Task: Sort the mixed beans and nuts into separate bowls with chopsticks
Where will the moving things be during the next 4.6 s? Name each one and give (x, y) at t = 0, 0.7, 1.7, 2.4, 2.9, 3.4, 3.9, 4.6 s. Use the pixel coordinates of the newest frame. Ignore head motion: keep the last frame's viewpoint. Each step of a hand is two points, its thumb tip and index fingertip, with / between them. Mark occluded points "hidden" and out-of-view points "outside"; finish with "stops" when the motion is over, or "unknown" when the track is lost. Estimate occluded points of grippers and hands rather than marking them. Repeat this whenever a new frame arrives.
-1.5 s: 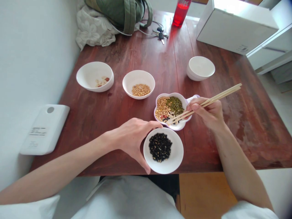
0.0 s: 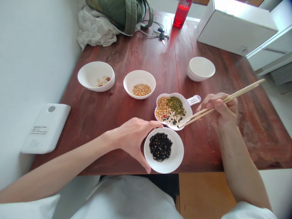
pair of wooden chopsticks: (221, 103) (209, 104) (210, 103) (207, 103) (204, 104) (204, 103) (207, 103) (204, 104)
right hand: (215, 103)/(208, 109) (193, 108)/(191, 109) (202, 104)/(197, 107) (193, 104)/(191, 108) (192, 105)/(189, 108) (193, 104)/(190, 107) (194, 105)/(190, 107) (190, 105)/(187, 109)

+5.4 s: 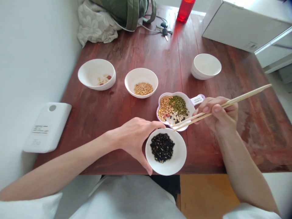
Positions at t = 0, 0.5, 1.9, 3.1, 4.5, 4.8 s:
pair of wooden chopsticks: (221, 107) (209, 106) (213, 102) (208, 104) (209, 104) (211, 103)
right hand: (214, 107)/(206, 111) (193, 107)/(191, 110) (199, 104)/(195, 107) (196, 105)/(192, 108) stops

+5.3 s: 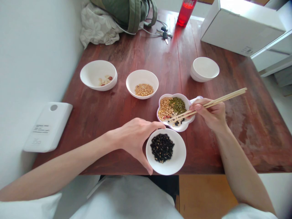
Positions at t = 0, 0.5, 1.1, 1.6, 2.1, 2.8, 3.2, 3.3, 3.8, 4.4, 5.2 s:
pair of wooden chopsticks: (208, 105) (207, 105) (208, 105) (219, 104) (213, 103) (210, 103) (213, 103) (218, 106) (217, 100) (210, 101) (212, 101)
right hand: (195, 107)/(191, 109) (194, 107)/(190, 111) (195, 106)/(192, 109) (211, 104)/(206, 108) (197, 104)/(195, 108) (195, 103)/(193, 107) (204, 102)/(200, 106) (215, 105)/(208, 109) (204, 99)/(201, 103) (197, 100)/(194, 105) (197, 100)/(196, 106)

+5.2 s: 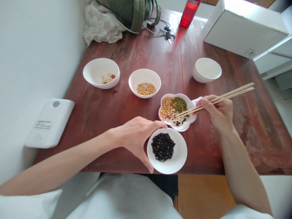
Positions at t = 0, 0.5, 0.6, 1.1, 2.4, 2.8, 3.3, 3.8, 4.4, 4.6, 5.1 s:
pair of wooden chopsticks: (214, 101) (212, 101) (212, 102) (213, 103) (218, 107) (213, 104) (212, 104) (213, 104) (214, 105) (211, 105) (211, 105)
right hand: (200, 100)/(198, 106) (200, 101)/(197, 105) (199, 101)/(196, 105) (198, 103)/(196, 106) (213, 106)/(207, 111) (200, 104)/(195, 109) (198, 104)/(195, 108) (201, 102)/(198, 107) (202, 106)/(198, 110) (197, 107)/(195, 111) (198, 107)/(195, 110)

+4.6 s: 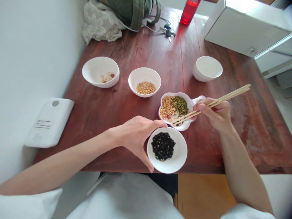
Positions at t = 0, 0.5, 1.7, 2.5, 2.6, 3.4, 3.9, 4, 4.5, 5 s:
pair of wooden chopsticks: (212, 105) (212, 104) (215, 104) (216, 105) (216, 105) (223, 103) (215, 104) (214, 104) (214, 105) (222, 103)
right hand: (198, 106)/(195, 110) (198, 106)/(195, 110) (200, 105)/(197, 109) (201, 106)/(197, 111) (201, 106)/(197, 111) (208, 104)/(205, 108) (201, 107)/(197, 111) (200, 107)/(197, 110) (199, 108)/(196, 111) (210, 104)/(206, 109)

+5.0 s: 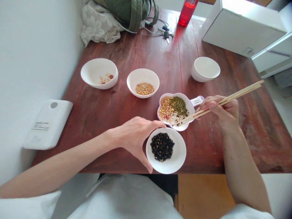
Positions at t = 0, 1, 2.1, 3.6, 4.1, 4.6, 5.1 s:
pair of wooden chopsticks: (219, 103) (209, 104) (223, 110) (213, 103) (215, 102) (213, 103) (212, 104)
right hand: (208, 104)/(204, 109) (197, 106)/(193, 110) (217, 110)/(210, 115) (200, 105)/(197, 108) (200, 105)/(197, 108) (199, 106)/(196, 110) (199, 106)/(195, 111)

